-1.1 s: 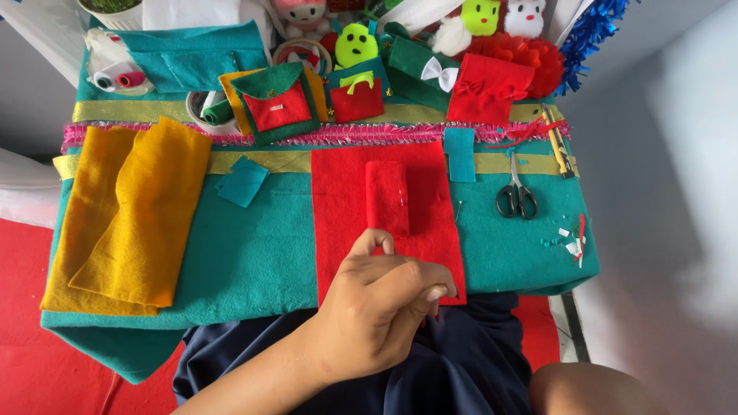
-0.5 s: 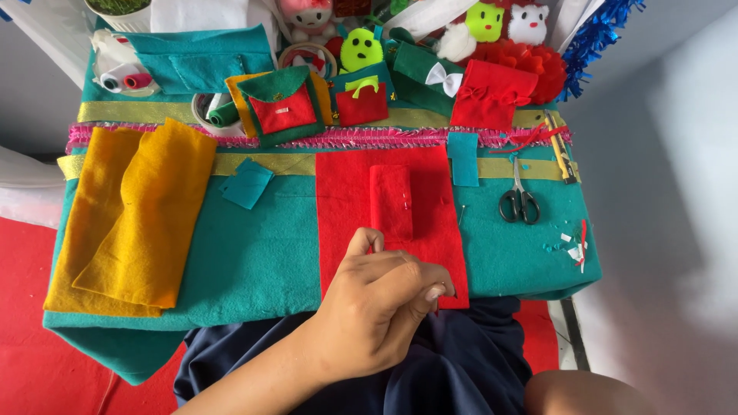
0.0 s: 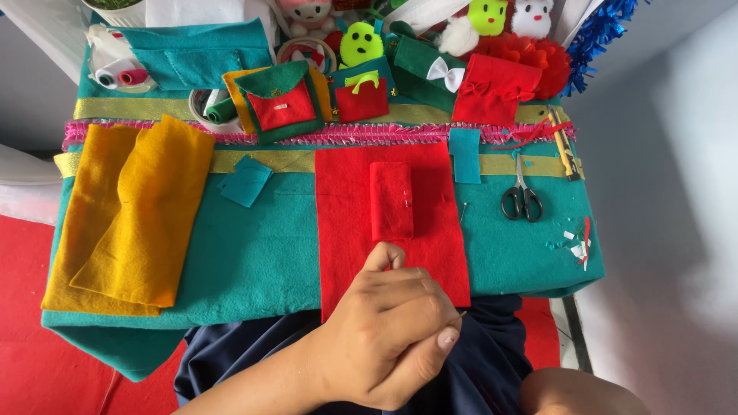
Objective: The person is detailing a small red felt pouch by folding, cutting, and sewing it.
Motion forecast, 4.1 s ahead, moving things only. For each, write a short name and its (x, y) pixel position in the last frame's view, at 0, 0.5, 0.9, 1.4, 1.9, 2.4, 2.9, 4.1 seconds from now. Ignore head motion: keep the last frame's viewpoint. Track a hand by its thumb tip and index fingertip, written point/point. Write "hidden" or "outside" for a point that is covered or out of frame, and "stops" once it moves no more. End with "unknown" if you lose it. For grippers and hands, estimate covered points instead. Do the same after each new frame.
sewing needle: (461, 315) (468, 340) (469, 327) (469, 319) (467, 318) (463, 314) (466, 310) (465, 305)
left hand: (451, 327)/(446, 339) (459, 351)/(457, 353) (461, 335)/(459, 335) (462, 325)/(454, 330) (461, 322)/(455, 329) (458, 321)/(459, 320) (459, 316)/(459, 319) (457, 311)/(450, 316)

